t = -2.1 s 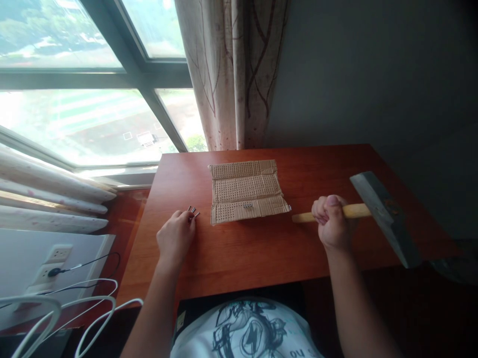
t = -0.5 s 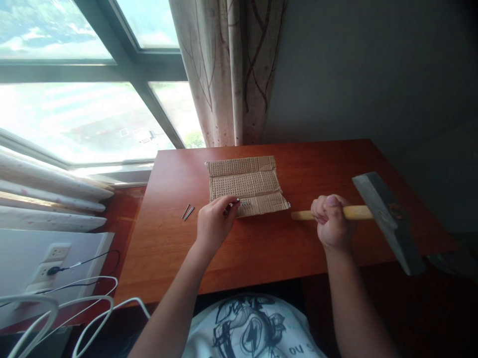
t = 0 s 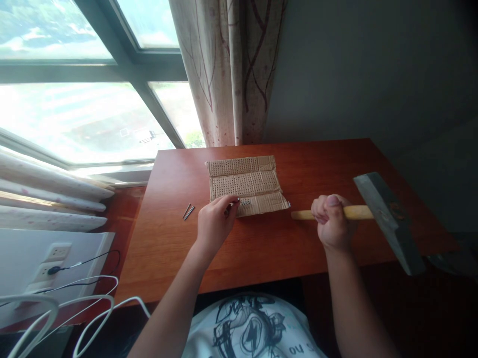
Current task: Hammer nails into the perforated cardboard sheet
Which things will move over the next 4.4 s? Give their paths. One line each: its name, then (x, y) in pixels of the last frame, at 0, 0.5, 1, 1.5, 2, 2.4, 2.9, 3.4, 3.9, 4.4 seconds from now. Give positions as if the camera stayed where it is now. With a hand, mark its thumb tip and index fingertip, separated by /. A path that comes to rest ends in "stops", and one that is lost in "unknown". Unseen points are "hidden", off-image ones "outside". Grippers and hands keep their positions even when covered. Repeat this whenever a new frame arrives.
wooden-handled hammer: (367, 212) (365, 211) (286, 203) (268, 197) (266, 200) (263, 201) (261, 202) (260, 202) (262, 202) (257, 203)
right hand: (330, 196)/(331, 219) (328, 195)/(328, 219) (276, 207)/(282, 212) (261, 204)/(275, 214) (259, 206)/(272, 215) (259, 207)/(269, 215) stops

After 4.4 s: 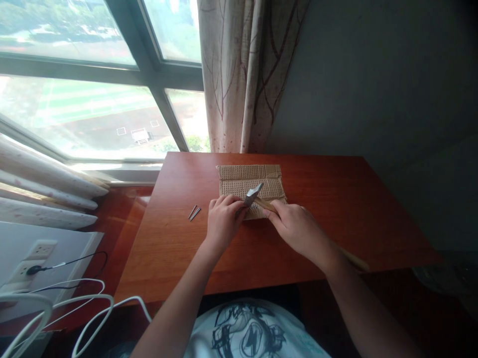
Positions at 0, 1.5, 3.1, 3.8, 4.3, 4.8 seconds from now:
wooden-handled hammer: (267, 206) (272, 208) (295, 203) (349, 205) (347, 212) (356, 216)
left hand: (246, 208)/(247, 208) (246, 212)/(243, 208) (245, 212)/(242, 209) (224, 204)/(223, 203) (196, 210)/(191, 211) (194, 207)/(192, 208)
right hand: (267, 211)/(275, 220) (268, 212)/(275, 221) (283, 205)/(287, 213) (328, 195)/(327, 214) (324, 202)/(323, 221) (329, 204)/(328, 222)

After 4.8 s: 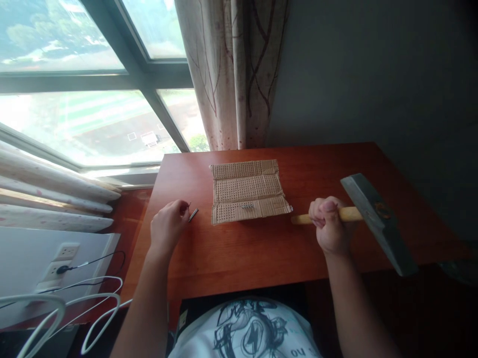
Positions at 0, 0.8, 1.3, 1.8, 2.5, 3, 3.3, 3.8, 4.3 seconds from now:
wooden-handled hammer: (357, 214) (357, 216) (359, 216) (359, 216) (332, 206) (273, 201) (262, 201) stops
steel nail: (188, 209) (239, 204) (239, 204) (240, 204) (241, 206) (241, 205) (240, 207) hidden hidden
left hand: (189, 209)/(188, 210) (235, 206)/(238, 205) (237, 207)/(239, 205) (237, 206)/(240, 205) (236, 207)/(240, 207) stops
right hand: (325, 202)/(326, 220) (324, 203)/(326, 222) (325, 204)/(327, 223) (325, 203)/(327, 223) (307, 200)/(313, 219) (265, 206)/(279, 216) (255, 205)/(269, 215) (257, 207)/(268, 216) (256, 209)/(269, 218)

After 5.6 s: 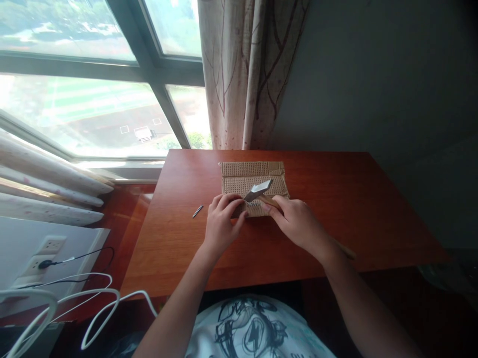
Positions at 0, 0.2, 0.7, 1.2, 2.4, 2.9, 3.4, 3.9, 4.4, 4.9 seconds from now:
wooden-handled hammer: (273, 203) (268, 204) (279, 201) (351, 199) (360, 208) (361, 209) (361, 209) (361, 209) (363, 211) (365, 211)
steel nail: (197, 211) (197, 211) (197, 211) (197, 211) (197, 211) (202, 207) (202, 207) (196, 201) (232, 201) (242, 202)
left hand: (244, 212)/(245, 203) (244, 212)/(246, 203) (244, 211)/(245, 203) (241, 210)/(242, 201) (200, 209)/(199, 211) (201, 209)/(200, 211) (202, 208)/(199, 212) (199, 204)/(196, 205) (235, 205)/(232, 203) (241, 204)/(242, 202)
right hand: (265, 207)/(276, 216) (263, 207)/(274, 216) (271, 204)/(279, 213) (330, 185)/(327, 206) (332, 193)/(331, 214) stops

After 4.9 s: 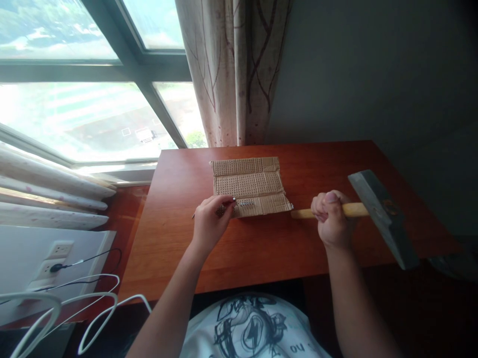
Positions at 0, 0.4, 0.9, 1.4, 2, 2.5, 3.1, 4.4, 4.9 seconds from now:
wooden-handled hammer: (363, 209) (364, 209) (365, 210) (365, 210) (362, 210) (288, 208) (260, 199) stops
right hand: (329, 193)/(329, 214) (329, 194)/(331, 216) (329, 193)/(330, 215) (329, 193)/(330, 215) (329, 193)/(329, 215) (276, 209)/(285, 216) (255, 205)/(268, 213) stops

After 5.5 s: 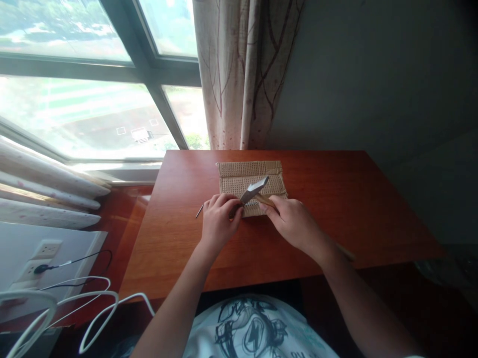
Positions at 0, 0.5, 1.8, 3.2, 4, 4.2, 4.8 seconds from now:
wooden-handled hammer: (269, 202) (267, 202) (268, 203) (346, 196) (359, 195) (361, 198) (364, 203)
steel nail: (199, 211) (199, 211) (199, 211) hidden (203, 204) (211, 198) (233, 202)
left hand: (241, 208)/(242, 205) (241, 207)/(243, 205) (243, 206)/(243, 205) (204, 204)/(203, 198) (204, 207)/(203, 205) (218, 204)/(210, 201) (238, 209)/(230, 204)
right hand: (263, 205)/(272, 215) (260, 205)/(270, 215) (262, 206)/(272, 214) (321, 185)/(322, 205) (336, 183)/(332, 201) (337, 184)/(333, 204) (337, 188)/(334, 207)

